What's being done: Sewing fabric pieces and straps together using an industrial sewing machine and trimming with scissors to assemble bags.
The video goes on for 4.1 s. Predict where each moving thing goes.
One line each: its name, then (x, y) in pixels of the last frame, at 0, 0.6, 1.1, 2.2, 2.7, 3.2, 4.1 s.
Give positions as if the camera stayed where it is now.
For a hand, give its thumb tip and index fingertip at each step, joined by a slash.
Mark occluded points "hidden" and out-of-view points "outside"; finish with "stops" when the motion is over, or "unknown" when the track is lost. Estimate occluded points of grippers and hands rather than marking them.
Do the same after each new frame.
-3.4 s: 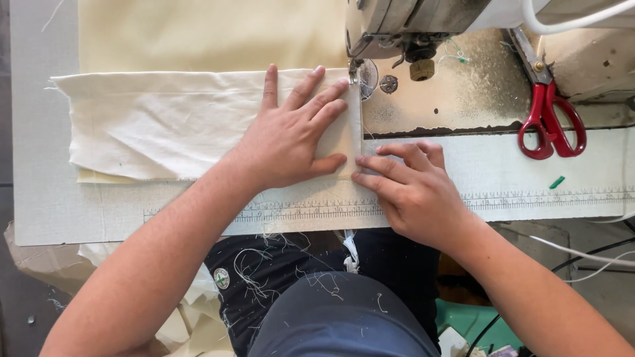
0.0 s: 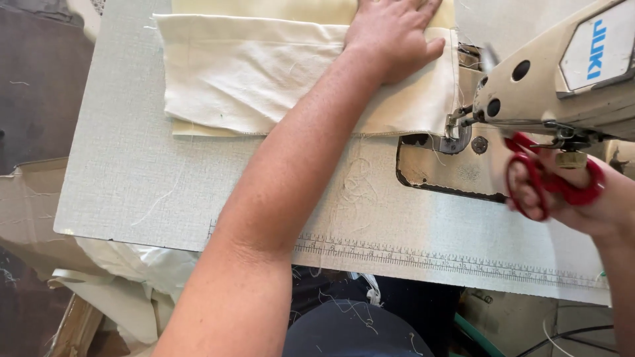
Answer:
red-handled scissors: (531, 154) (493, 114) (571, 205) (467, 356) (518, 297) (594, 200) (594, 200)
cream and white fabric bag panel with green strap: (313, 30) hidden hidden (331, 187) (329, 192) (329, 192) (326, 197)
right hand: (542, 152)/(524, 185) (523, 98)/(496, 140) (558, 227)/(555, 235) outside (510, 339)/(503, 336) (542, 250)/(567, 213) (394, 298)/(389, 285)

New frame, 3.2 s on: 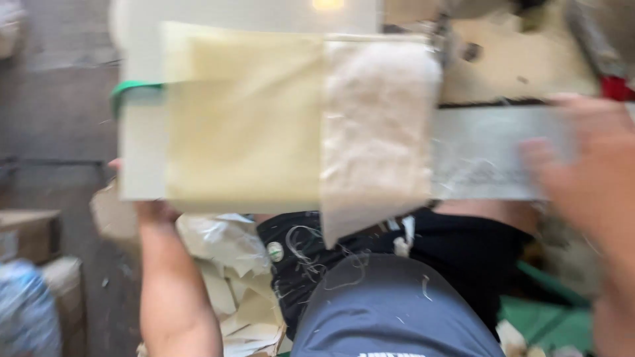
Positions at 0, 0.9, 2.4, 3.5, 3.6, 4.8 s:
cream and white fabric bag panel with green strap: (298, 124) (300, 136) (301, 137) (297, 132) (298, 132) (300, 112)
left hand: (111, 158)/(162, 137) (341, 158)/(305, 143) (247, 98)/(229, 69) (391, 123)/(372, 80) (412, 123)/(412, 84) (420, 104)/(417, 48)
right hand: (535, 145)/(555, 96) (404, 232)/(398, 221) (408, 229)/(407, 230) (408, 228)/(405, 225) (407, 228)/(406, 228) (419, 162)/(425, 126)

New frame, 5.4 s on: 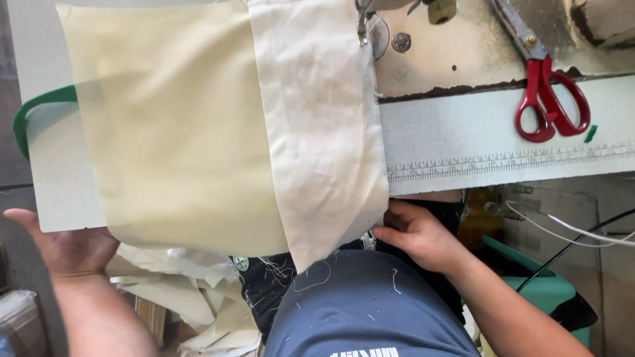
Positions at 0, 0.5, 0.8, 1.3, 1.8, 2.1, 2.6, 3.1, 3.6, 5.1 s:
cream and white fabric bag panel with green strap: (233, 124) (237, 133) (243, 137) (238, 126) (241, 124) (242, 129) (240, 127) (235, 132) (229, 115) (239, 98)
left hand: (6, 210)/(77, 149) (33, 229)/(19, 231) (213, 102)/(153, 72) (361, 199)/(350, 199) (279, 157)/(286, 164) (275, 159)/(282, 166) (364, 165)/(352, 144) (376, 142)/(372, 82) (375, 130)/(361, 73) (337, 191)/(336, 190)
right hand: (375, 232)/(364, 211) (377, 236)/(367, 228) (370, 230)/(362, 230) (373, 229)/(363, 225) (377, 224)/(370, 216) (382, 215)/(375, 222) (381, 215)/(367, 214) (381, 217)/(372, 219) (371, 180)/(376, 143) (382, 201)/(392, 173)

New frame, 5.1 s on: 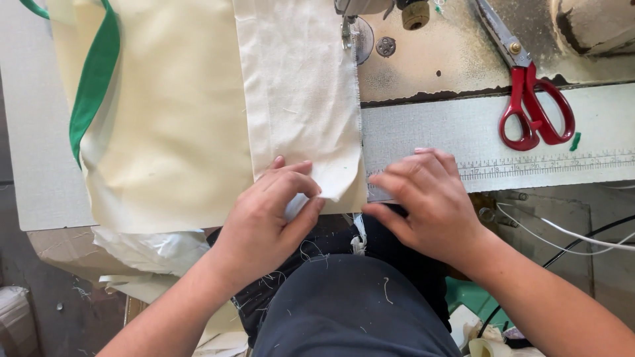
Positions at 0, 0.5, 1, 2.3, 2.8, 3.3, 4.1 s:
cream and white fabric bag panel with green strap: (213, 104) (214, 106) (216, 106) (216, 108) (215, 87) (208, 34) (211, 37)
left hand: (312, 200)/(312, 199) (342, 211)/(341, 178) (335, 196)/(343, 181) (357, 211)/(339, 188) (349, 162)/(345, 120) (346, 122)/(342, 69) (349, 144)/(341, 94)
right hand: (360, 210)/(371, 182) (367, 188)/(355, 185) (378, 204)/(365, 191) (376, 209)/(375, 204) (370, 204)/(374, 195) (360, 157)/(368, 147) (370, 156)/(356, 133)

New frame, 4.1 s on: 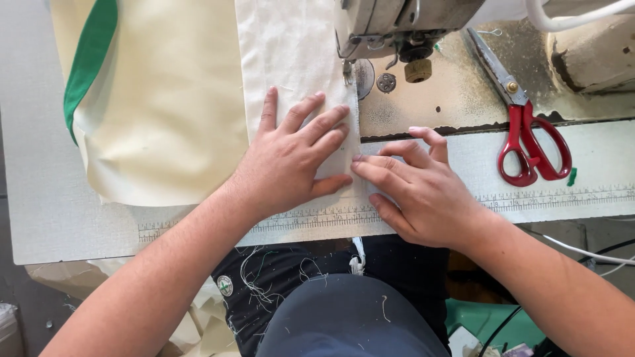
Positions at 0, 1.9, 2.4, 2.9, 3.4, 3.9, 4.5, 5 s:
cream and white fabric bag panel with green strap: (213, 79) (211, 1) outside (186, 48) (237, 200) (252, 194) (236, 192) (234, 185)
left hand: (350, 180)/(341, 130) (350, 92)/(338, 53) (349, 85)/(335, 51) (187, 88)/(156, 44) (215, 168)/(178, 109) (206, 115)/(153, 62) (357, 159)/(350, 98) (353, 159)/(346, 97)

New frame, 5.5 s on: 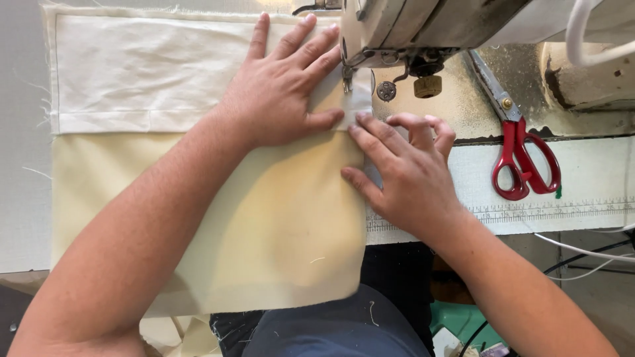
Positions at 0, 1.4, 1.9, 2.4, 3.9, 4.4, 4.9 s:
red-handled scissors: (513, 125) (513, 125) (513, 125) (513, 125) (470, 218) (365, 273) (369, 277)
cream and white fabric bag panel with green strap: (208, 159) (199, 110) (179, 109) (85, 134) (166, 243) (168, 256) (161, 244)
left hand: (343, 114)/(339, 45) (358, 98)/(341, 30) (325, 98)/(309, 19) (235, 92)/(214, 25) (279, 184)/(245, 105) (290, 218)/(251, 123) (282, 223)/(253, 127)

